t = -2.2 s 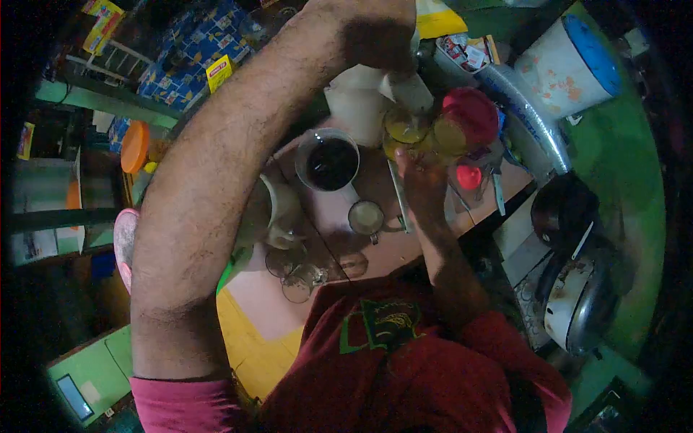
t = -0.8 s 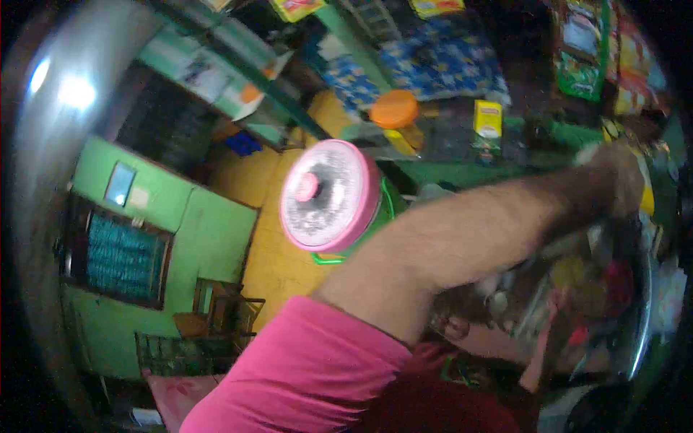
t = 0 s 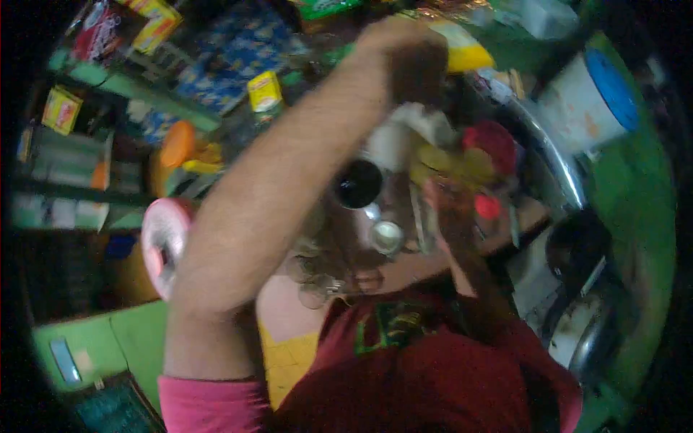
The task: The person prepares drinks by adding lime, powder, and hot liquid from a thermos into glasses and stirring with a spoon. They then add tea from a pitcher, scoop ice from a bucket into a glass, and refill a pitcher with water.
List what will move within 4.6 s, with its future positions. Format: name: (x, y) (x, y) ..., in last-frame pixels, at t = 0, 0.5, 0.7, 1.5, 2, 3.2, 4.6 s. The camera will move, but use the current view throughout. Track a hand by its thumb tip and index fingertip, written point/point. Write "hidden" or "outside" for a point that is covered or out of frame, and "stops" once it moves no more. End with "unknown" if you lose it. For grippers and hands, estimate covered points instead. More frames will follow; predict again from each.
glass mug of yellow drink: (431, 163) (433, 159) (434, 163) (437, 159) (432, 161) (429, 172) (266, 341)
glass mug of yellow drink: (473, 169) (474, 168) (476, 168) (478, 165) (473, 165) (470, 173) (272, 319)
left hand: (436, 100)/(422, 75) (430, 99)/(418, 73) (426, 92)/(416, 73) (437, 98)/(411, 72) (432, 100)/(411, 70) (436, 130)/(422, 90) (286, 343)/(271, 324)
right hand: (435, 182)/(432, 179) (426, 185)/(428, 184) (428, 180)/(428, 181) (426, 181)/(428, 184) (425, 184)/(426, 187) (430, 189)/(428, 188) (291, 338)/(297, 334)

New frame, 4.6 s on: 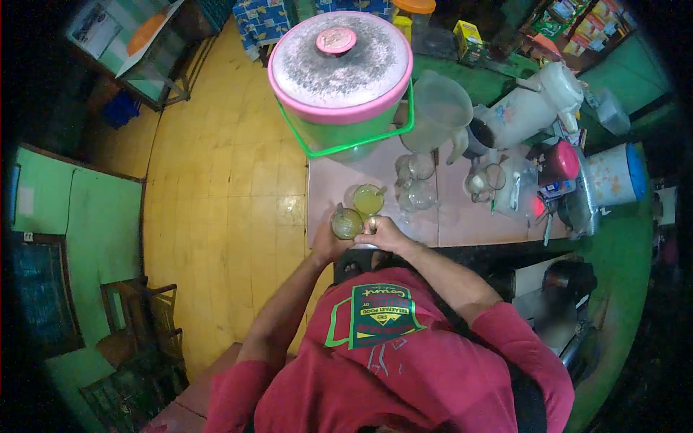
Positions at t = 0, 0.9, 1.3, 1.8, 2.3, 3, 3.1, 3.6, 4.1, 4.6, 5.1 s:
metal spoon: hidden hidden (401, 188) (377, 195) (378, 197) (339, 226) (344, 227) (375, 220) (384, 188) stops
large translucent plastic pitcher: (439, 110) (439, 110) (439, 110) (439, 110) (439, 110) (439, 110) (439, 110) (439, 110) (439, 110) (437, 107) (501, 127)
left hand: (360, 239)/(347, 211) (340, 237)/(318, 204) (312, 223)/(301, 206) (274, 284)/(269, 282) (274, 279)/(272, 278) (296, 228)/(300, 220) (310, 229)/(312, 216) (327, 214)/(328, 217) (316, 324)/(315, 323) (300, 273)/(307, 259) (279, 286)/(284, 284)
right hand: (356, 240)/(369, 236) (481, 156)/(486, 152) (411, 195)/(414, 178) (384, 200)/(384, 190) (398, 201)/(398, 194) (370, 235)/(367, 224) (379, 232)/(378, 219) (417, 212)/(410, 211) (397, 182)/(400, 177) (462, 124)/(455, 128) (544, 167)/(542, 161)

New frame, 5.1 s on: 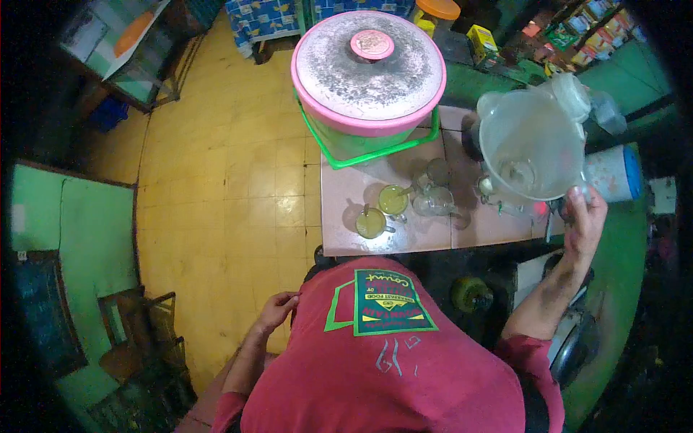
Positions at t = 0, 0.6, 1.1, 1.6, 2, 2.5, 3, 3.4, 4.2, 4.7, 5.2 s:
glass mug of yellow drink: (370, 223) (370, 223) (370, 223) (370, 223) (370, 223) (370, 223) (370, 223) (370, 223) (361, 215) (359, 217) (354, 217)
glass mug of yellow drink: (393, 199) (393, 199) (393, 199) (393, 199) (393, 199) (393, 199) (393, 199) (393, 199) (386, 199) (377, 202) (377, 202)
large translucent plastic pitcher: (531, 146) (425, 235) (416, 233) (411, 242) (386, 252) (434, 257) (514, 116) (454, 107) (448, 107) stops
left hand: (298, 299)/(303, 296) (253, 307)/(255, 309) (260, 307)/(261, 309) (259, 305)/(261, 306) (258, 301)/(260, 304) (261, 302)/(263, 305) (273, 293)/(275, 293) (330, 286)/(325, 275) (366, 232)/(364, 205) (363, 232)/(356, 207) (372, 266)/(365, 259)
right hand: (571, 189)/(567, 181) (447, 224)/(473, 223) (430, 219)/(463, 222) (444, 247)/(460, 254) (399, 253)/(432, 255) (470, 282)/(475, 282) (543, 161)/(535, 157) (481, 133)/(482, 134) (377, 234)/(387, 223) (468, 261)/(469, 258) (590, 215)/(593, 216)

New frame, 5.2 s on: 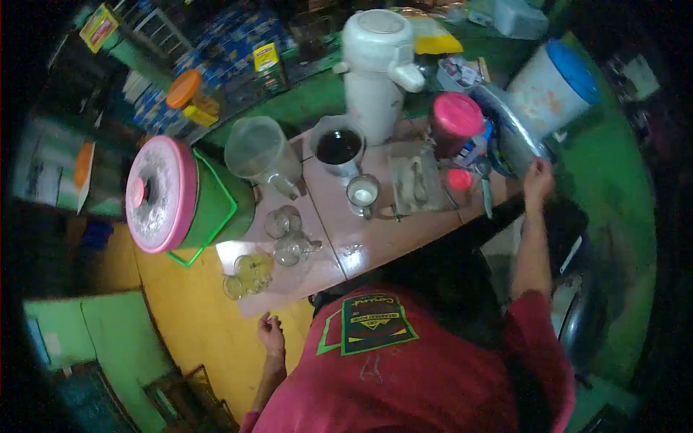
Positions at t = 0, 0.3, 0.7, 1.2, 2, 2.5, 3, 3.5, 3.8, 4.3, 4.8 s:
small plastic jug of tea: (339, 146) (339, 146) (339, 146) (339, 146) (336, 142) (335, 125) (432, 334) (375, 388) (370, 355) (377, 335) (395, 333)
translucent rectangular container lid: (513, 130) (442, 187) (413, 172) (409, 163) (411, 170) stops
left hand: (273, 318)/(269, 313) (306, 318)/(304, 315) (305, 326)/(303, 324) (307, 351)/(306, 350) (322, 345)/(322, 345) (310, 349)/(309, 350) (293, 334)/(295, 331) (330, 341)/(330, 337) (359, 320)/(360, 315) (381, 298)/(384, 292) (391, 296)/(394, 289)
right hand: (531, 162)/(538, 160) (449, 230)/(451, 225) (396, 212)/(402, 204) (407, 193)/(415, 184) (349, 149)/(351, 155) (364, 132)/(367, 147) (451, 363)/(447, 351) (373, 403)/(373, 402) (369, 388)/(369, 388) (371, 373)/(371, 374) (385, 368)/(386, 369)

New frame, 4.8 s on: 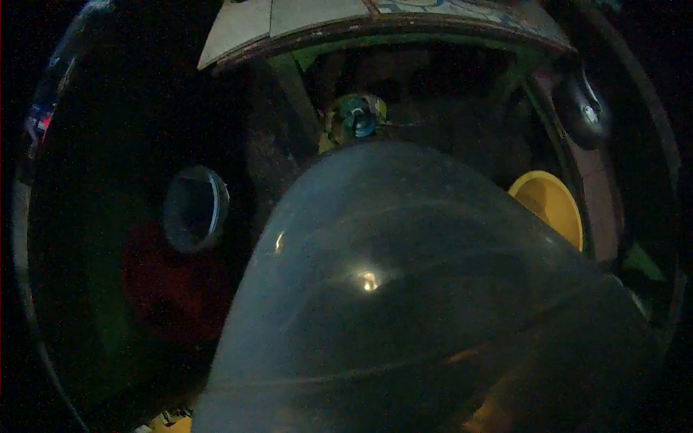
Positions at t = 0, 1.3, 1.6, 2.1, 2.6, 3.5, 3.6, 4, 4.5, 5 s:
small plastic jug of tea: (417, 303) (435, 264) hidden hidden hidden hidden hidden hidden hidden hidden
left hand: (291, 302)/(278, 288) (264, 419)/(254, 395) unknown
right hand: (491, 348)/(494, 342) (521, 317)/(522, 304) unknown

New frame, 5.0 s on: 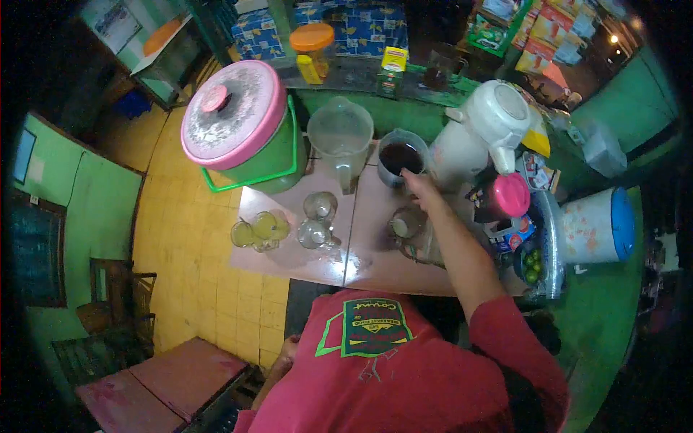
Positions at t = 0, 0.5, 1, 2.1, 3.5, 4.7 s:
small plastic jug of tea: (402, 157) (424, 156) (423, 258) (424, 269) (398, 159) (398, 159)
left hand: (299, 333)/(306, 334) (278, 334)/(280, 334) (274, 313)/(276, 312) (269, 316)/(272, 319) (329, 307)/(329, 309) (268, 328)/(270, 328)
right hand: (404, 171)/(408, 179) (457, 177)/(452, 184) (457, 264)/(451, 281) (451, 278)/(448, 296) (508, 147)/(505, 146) (420, 249)/(425, 255)

